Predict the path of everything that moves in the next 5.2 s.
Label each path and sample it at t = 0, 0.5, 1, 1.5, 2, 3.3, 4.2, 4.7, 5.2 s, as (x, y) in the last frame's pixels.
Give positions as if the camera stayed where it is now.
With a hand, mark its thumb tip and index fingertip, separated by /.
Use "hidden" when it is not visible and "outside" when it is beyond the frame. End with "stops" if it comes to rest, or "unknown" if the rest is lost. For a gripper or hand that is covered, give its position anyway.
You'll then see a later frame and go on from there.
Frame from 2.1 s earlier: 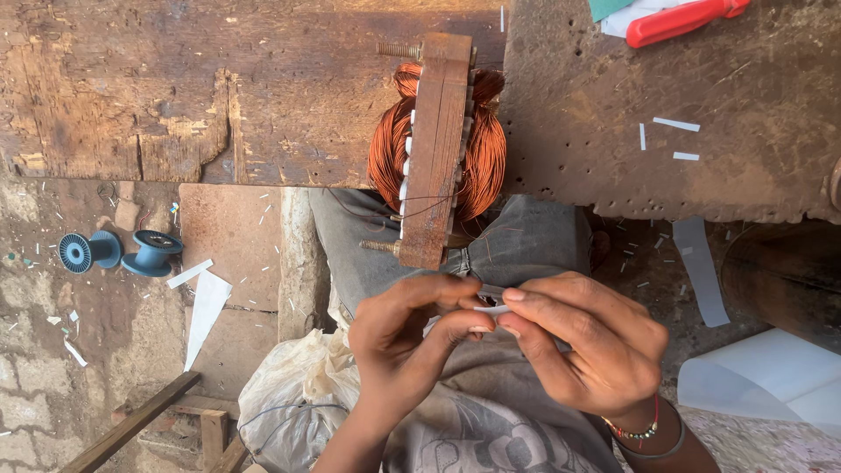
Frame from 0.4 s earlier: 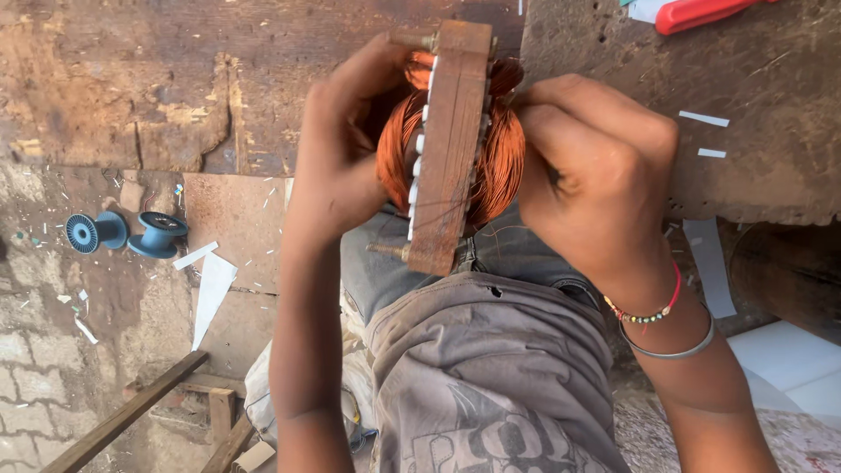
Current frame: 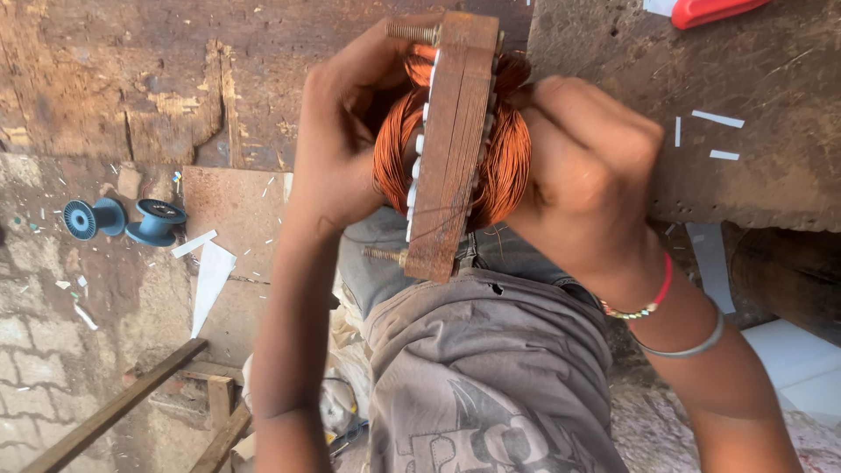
motor stator with copper windings: (451, 145) (454, 128) (467, 148) (459, 138) (445, 143) (422, 145) (405, 128) (412, 130) (408, 123)
left hand: (464, 121)/(446, 64) (451, 118)/(448, 38) (452, 112)/(446, 43) (445, 100)/(449, 51) (423, 129)/(425, 69) (375, 143)/(324, 36) (345, 99)/(347, 50) (335, 90)/(346, 61) (319, 96)/(338, 72)
right hand: (477, 136)/(513, 116) (490, 142)/(518, 108) (497, 144)/(533, 116) (493, 129)/(522, 106) (495, 131)/(521, 121) (432, 6)/(403, 77) (427, 183)/(422, 169) (438, 202)/(439, 196) (411, 198)/(408, 183)

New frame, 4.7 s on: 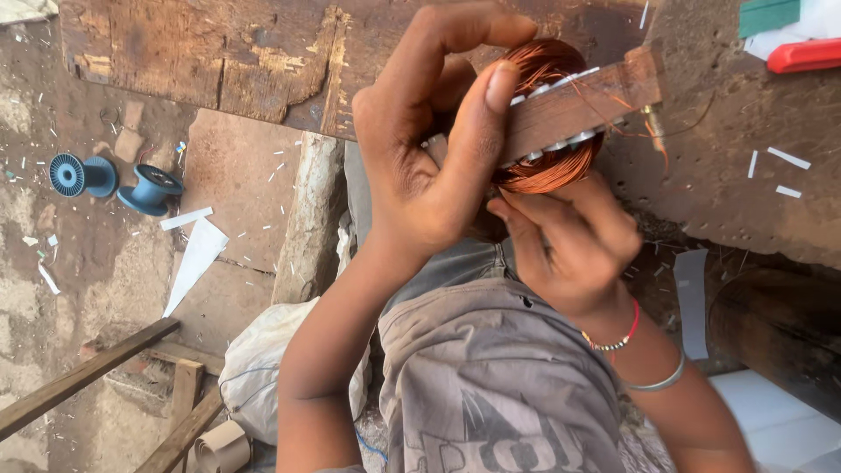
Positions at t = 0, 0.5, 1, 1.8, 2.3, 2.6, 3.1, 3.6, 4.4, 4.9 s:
motor stator with copper windings: (545, 116) (548, 113) (531, 119) (507, 93) (520, 74) (537, 70) (523, 86) (521, 85) (528, 73) (518, 82)
left hand: (501, 63)/(506, 42) (486, 66)/(498, 49) (494, 133)/(451, 18) (510, 40)/outside (517, 190)/(471, 114) (519, 195)/(475, 144) (525, 218)/(425, 134) (494, 192)/(478, 138) (475, 225)/(446, 202) (457, 200)/(448, 195)
right hand: (508, 195)/(517, 189) (483, 187)/(487, 172) (526, 219)/(539, 210) (541, 215)/(621, 126) (497, 195)/(537, 152) (519, 182)/(554, 158) (500, 203)/(534, 160) (520, 186)/(547, 151) (502, 196)/(535, 164) (507, 209)/(532, 162)

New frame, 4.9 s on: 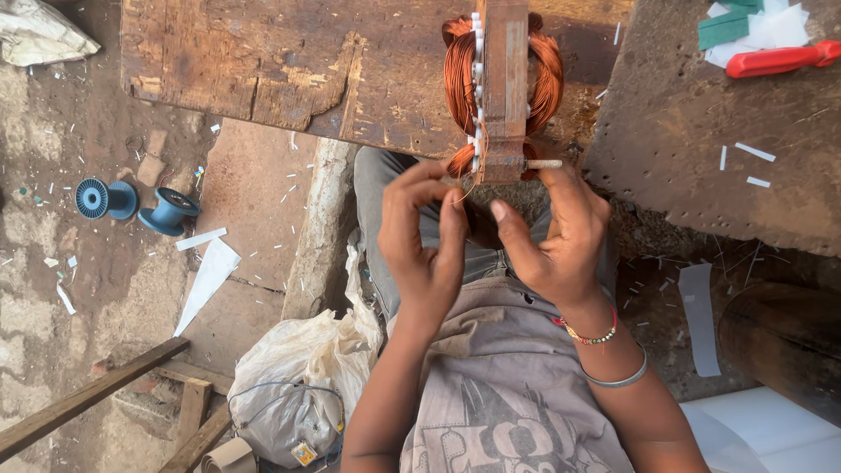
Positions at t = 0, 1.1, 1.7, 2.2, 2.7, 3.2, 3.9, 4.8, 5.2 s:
motor stator with copper windings: (503, 81) (502, 92) (489, 95) (521, 91) stops
long loop coil of copper wire: hidden hidden hidden outside (571, 269) (546, 306) (655, 255) (683, 220) (595, 194)
left hand: (455, 194)/(447, 189) (522, 223)/(414, 146) (499, 189)/(474, 115) (507, 200)/(466, 117) (553, 284)/(563, 273) (424, 275)/(440, 309) (426, 236)/(419, 199) (480, 113)/(503, 97) (485, 63)/(489, 56)

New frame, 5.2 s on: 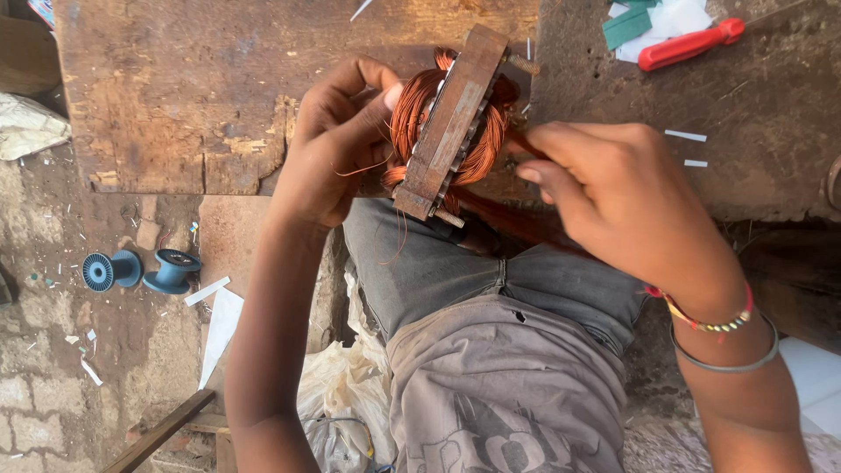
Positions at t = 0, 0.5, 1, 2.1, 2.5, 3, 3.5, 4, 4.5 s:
motor stator with copper windings: (449, 122) (449, 122) (460, 117) (464, 122) (465, 123) (464, 123) (467, 120) (465, 121) (464, 125)
long loop coil of copper wire: (539, 210) (512, 198) (501, 193) (492, 193) (493, 195) (488, 193) stops
left hand: (405, 106)/(408, 98) (376, 112)/(401, 92) (387, 113)/(418, 85) (398, 110)/(445, 75) (406, 121)/(441, 81) (415, 129)/(441, 81) (421, 120)/(458, 59) (425, 124)/(449, 69) (423, 129)/(446, 73)
right hand: (529, 166)/(532, 151) (513, 139)/(514, 130) (500, 134)/(511, 130) (499, 140)/(518, 137) (514, 137)/(525, 133) (515, 137)/(531, 138) (513, 141)/(541, 139) (507, 138)/(519, 132) (497, 141)/(514, 135)

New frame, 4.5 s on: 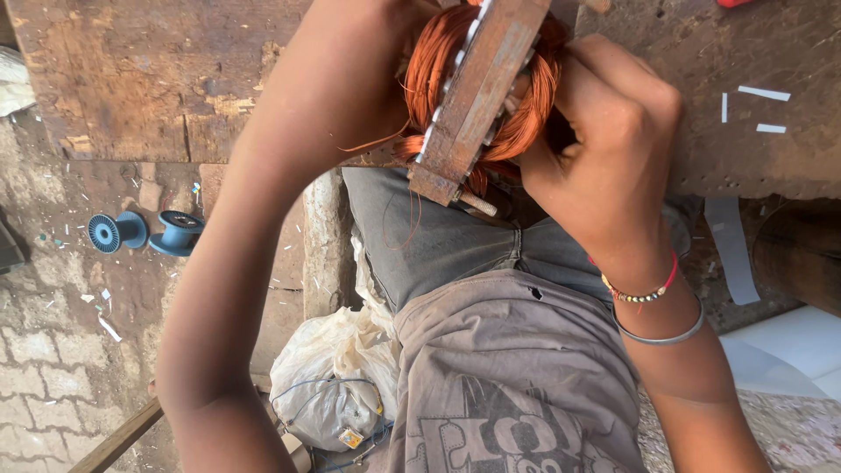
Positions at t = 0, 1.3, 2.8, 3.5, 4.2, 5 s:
long loop coil of copper wire: (505, 171) (515, 133) (542, 135) (547, 120) (542, 126) (516, 124)
left hand: (432, 88)/(463, 16) outside (381, 98)/(411, 66) (383, 100)/(424, 72) (398, 120)/(426, 85) (386, 119)/(415, 77)
right hand: (523, 105)/(544, 99) (495, 191)/(494, 147) (508, 165)/(520, 137) (512, 138)/(513, 132) (517, 148)/(517, 128) (505, 158)/(507, 137)

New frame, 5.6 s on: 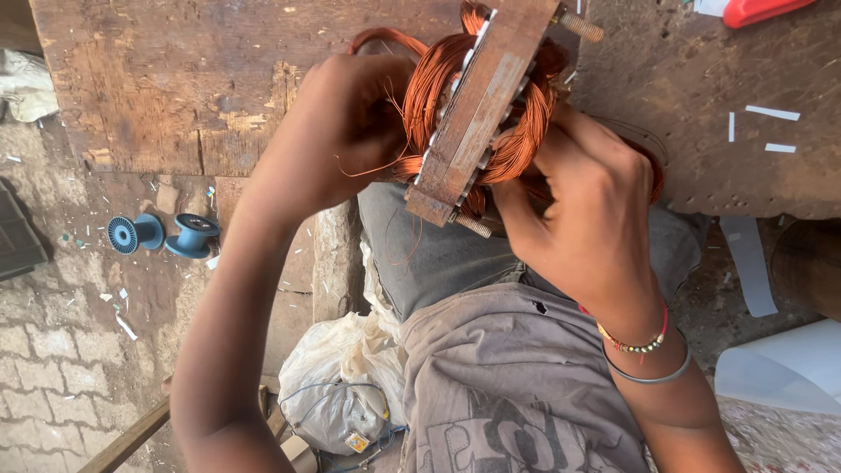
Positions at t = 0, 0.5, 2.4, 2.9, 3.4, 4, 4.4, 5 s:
long loop coil of copper wire: (519, 138) (531, 140) (539, 162) (539, 162) (539, 162) (539, 162) (539, 149) (540, 150)
small green insulation paper piece: hidden hidden hidden (543, 303) (529, 313) (515, 301) hidden hidden
left hand: (407, 131)/(431, 96) (394, 143)/(405, 137) (358, 118)/(354, 110) (540, 330)/(532, 306) (514, 315)/(516, 303) (474, 303)/(483, 300) (379, 159)/(397, 131) (394, 157)/(401, 145)
right hand: (506, 171)/(508, 150) (506, 165)/(509, 159) outside (562, 289)/(555, 286) (548, 311)/(548, 305) (534, 288)/(537, 274) (503, 176)/(512, 158) (511, 175)/(523, 177)

